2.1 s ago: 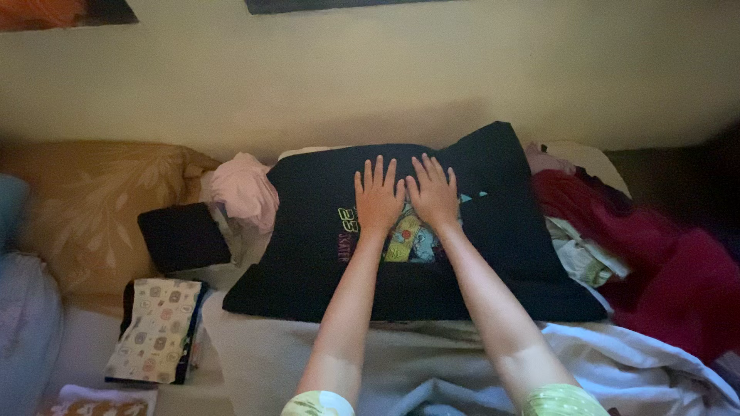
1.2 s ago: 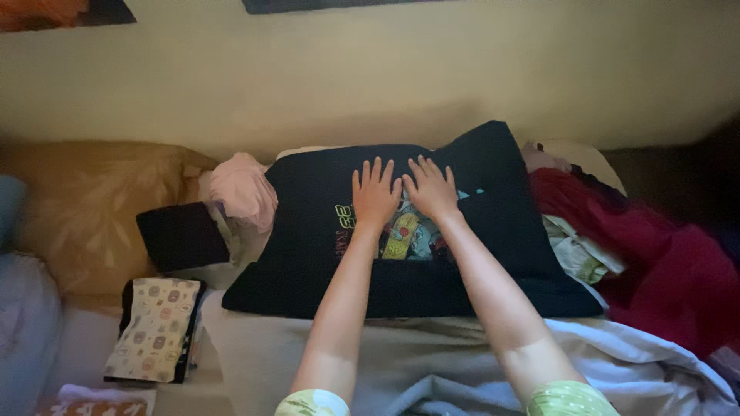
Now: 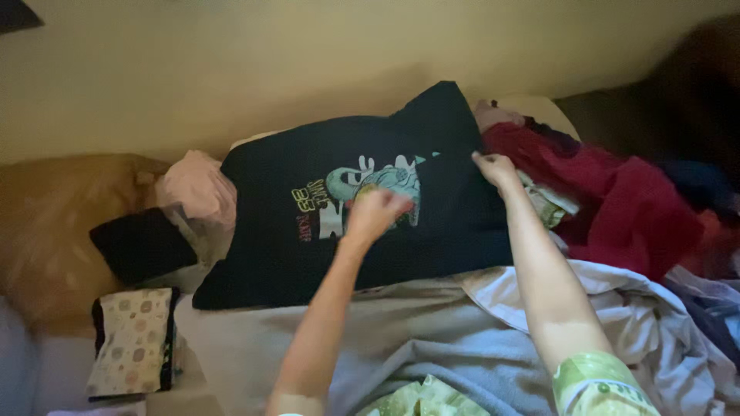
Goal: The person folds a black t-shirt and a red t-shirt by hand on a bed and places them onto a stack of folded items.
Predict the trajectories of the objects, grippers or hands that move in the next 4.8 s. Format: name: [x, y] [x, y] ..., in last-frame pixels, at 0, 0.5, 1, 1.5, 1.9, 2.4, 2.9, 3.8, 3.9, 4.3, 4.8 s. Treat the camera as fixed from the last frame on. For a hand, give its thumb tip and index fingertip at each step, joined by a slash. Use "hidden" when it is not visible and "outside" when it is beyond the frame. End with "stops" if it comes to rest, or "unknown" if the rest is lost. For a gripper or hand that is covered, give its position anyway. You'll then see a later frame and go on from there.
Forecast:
black graphic t-shirt: [356, 208] [370, 219] [378, 227] [369, 233] [361, 234] [362, 236] [367, 230] [369, 228] [369, 227] [370, 225] [378, 221]
left hand: [403, 199]/[395, 210] [395, 182]/[387, 157] [249, 157]/[232, 150] [418, 130]/[412, 106] [431, 146]/[438, 137] [442, 138]/[434, 127] [438, 107]/[430, 106] [435, 90]/[434, 88] [433, 85]/[435, 92] [455, 93]/[444, 76] [423, 49]/[427, 36]
right hand: [474, 154]/[482, 160] [408, 163]/[411, 142] [447, 133]/[451, 124] [454, 130]/[448, 115] [458, 135]/[469, 132] [470, 116]/[465, 123] [458, 134]/[459, 107] [471, 116]/[480, 108] [473, 102]/[479, 101] [462, 118]/[469, 96] [505, 71]/[500, 64]

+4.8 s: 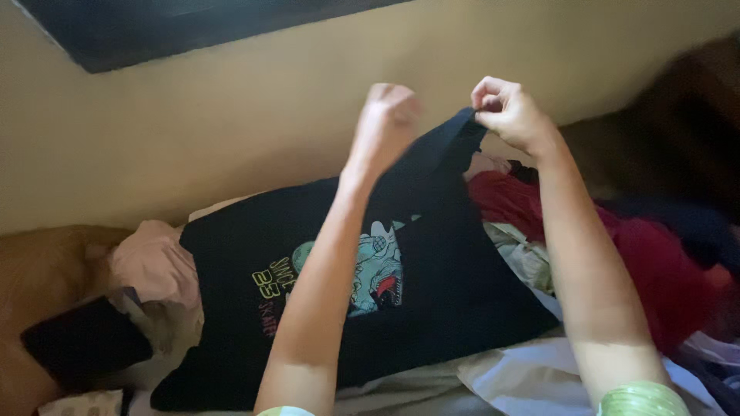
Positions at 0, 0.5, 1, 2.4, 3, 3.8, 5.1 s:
black graphic t-shirt: [361, 272] [361, 273] [357, 276] [360, 273] [352, 273] [349, 289] [348, 286]
left hand: [395, 102]/[399, 88] [401, 138]/[418, 136] [377, 114]/[371, 83] [194, 223]/[194, 207] [149, 275]/[152, 267] [434, 240]/[415, 201] [450, 307]/[450, 295]
right hand: [481, 116]/[476, 110] [484, 123]/[473, 120] [457, 80]/[476, 41] [430, 159]/[419, 140] [504, 213]/[499, 203] [469, 182]/[462, 192] [504, 279]/[504, 270]

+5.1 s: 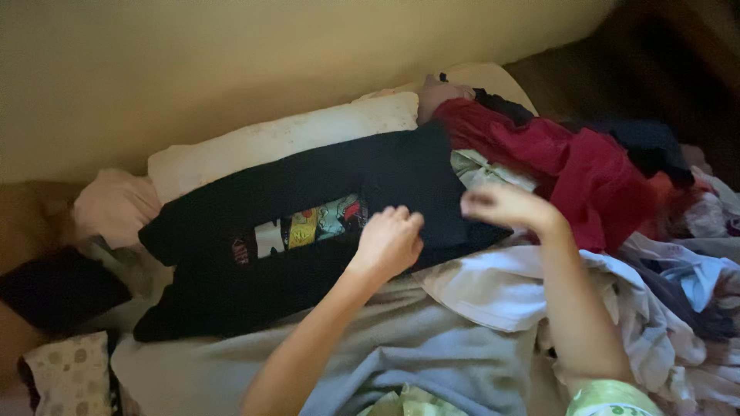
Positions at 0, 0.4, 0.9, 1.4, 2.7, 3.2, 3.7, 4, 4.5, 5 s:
black graphic t-shirt: [312, 229] [315, 240] [307, 242] [310, 235] [315, 240] [344, 229] [336, 227] [314, 227] [369, 204] [381, 212]
left hand: [414, 240]/[414, 229] [354, 147]/[341, 127] [351, 150]/[330, 129] [342, 165]/[334, 151] [328, 189]/[302, 165] [200, 246]/[187, 245] [177, 260]/[193, 265] [108, 256]/[115, 265] [351, 160]/[357, 159] [332, 184]/[312, 156]
right hand: [468, 211]/[470, 203] [452, 113]/[448, 136] [450, 136]/[451, 130] [446, 138]/[461, 127] [416, 167]/[429, 146] [324, 195]/[328, 160] [252, 257]/[246, 214] [252, 252]/[245, 220] [435, 132]/[406, 142] [413, 169]/[430, 145]

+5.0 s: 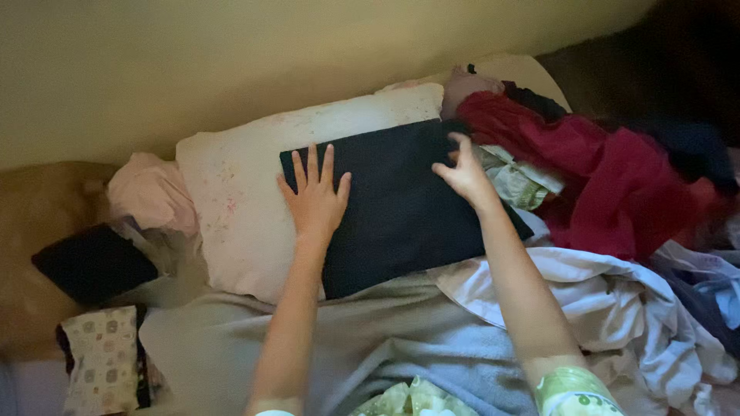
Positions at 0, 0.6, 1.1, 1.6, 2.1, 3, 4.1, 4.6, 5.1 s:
black graphic t-shirt: [399, 206] [398, 202] [380, 190] [356, 182] [349, 187] [352, 194] [353, 192] [358, 189] [375, 194]
left hand: [349, 176]/[330, 147] [321, 188]/[290, 185] [296, 139]/[268, 129] [284, 265]/[250, 221] [266, 276]/[256, 229] [282, 145]/[260, 125] [265, 190]/[266, 175] [309, 177]/[298, 141] [371, 168]/[359, 138]
right hand: [433, 162]/[452, 136] [438, 125]/[459, 112] [380, 150]/[401, 123] [357, 151]/[374, 121] [369, 169]/[382, 143] [352, 142]/[373, 115] [343, 168]/[357, 143] [355, 159]/[336, 150] [405, 184]/[415, 178]

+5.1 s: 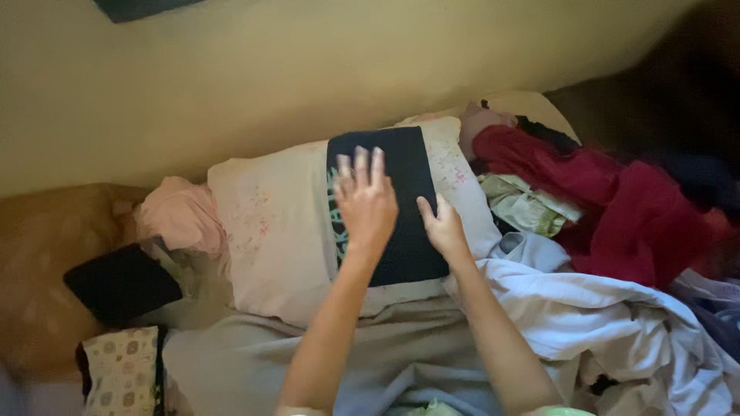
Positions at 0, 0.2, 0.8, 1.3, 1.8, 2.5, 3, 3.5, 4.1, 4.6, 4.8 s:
black graphic t-shirt: [391, 208] [385, 209] [376, 210] [377, 212] [356, 194] [354, 192] [365, 192] [151, 278] outside outside outside
left hand: [388, 183]/[377, 154] [378, 182]/[364, 153] [372, 243]/[349, 220] [330, 236]/[316, 224] [309, 235]/[310, 215] [325, 184]/[293, 167] [318, 187]/[286, 193] [98, 299]/[96, 312] outside outside outside
right hand: [419, 199]/[429, 194] [413, 208]/[437, 201] [332, 178]/[308, 158] [400, 145]/[382, 131] [435, 214]/[426, 201] [376, 176]/[391, 148] [419, 169]/[459, 157] [238, 174]/[249, 150] outside outside outside

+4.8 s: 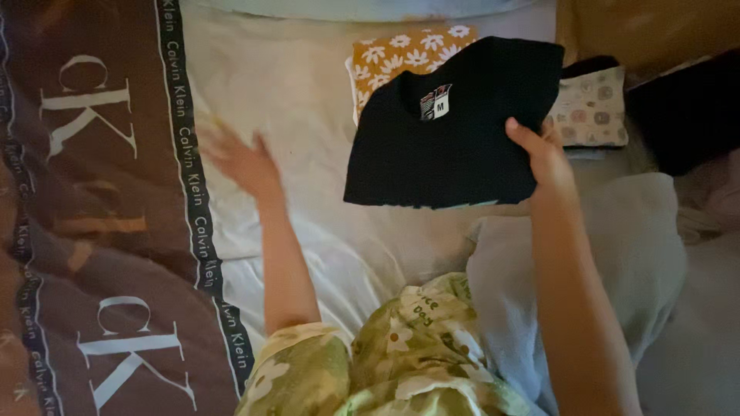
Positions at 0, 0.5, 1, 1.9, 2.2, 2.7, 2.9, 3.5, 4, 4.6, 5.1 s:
black graphic t-shirt: [449, 136] [424, 197] [420, 204] outside stops
left hand: [261, 139]/[229, 131] [377, 197]/[372, 184] [398, 211]/[378, 186] outside outside outside outside outside outside outside outside
right hand: [505, 127]/[510, 114] [477, 181]/[496, 164] [451, 195]/[456, 185] outside outside outside outside unknown

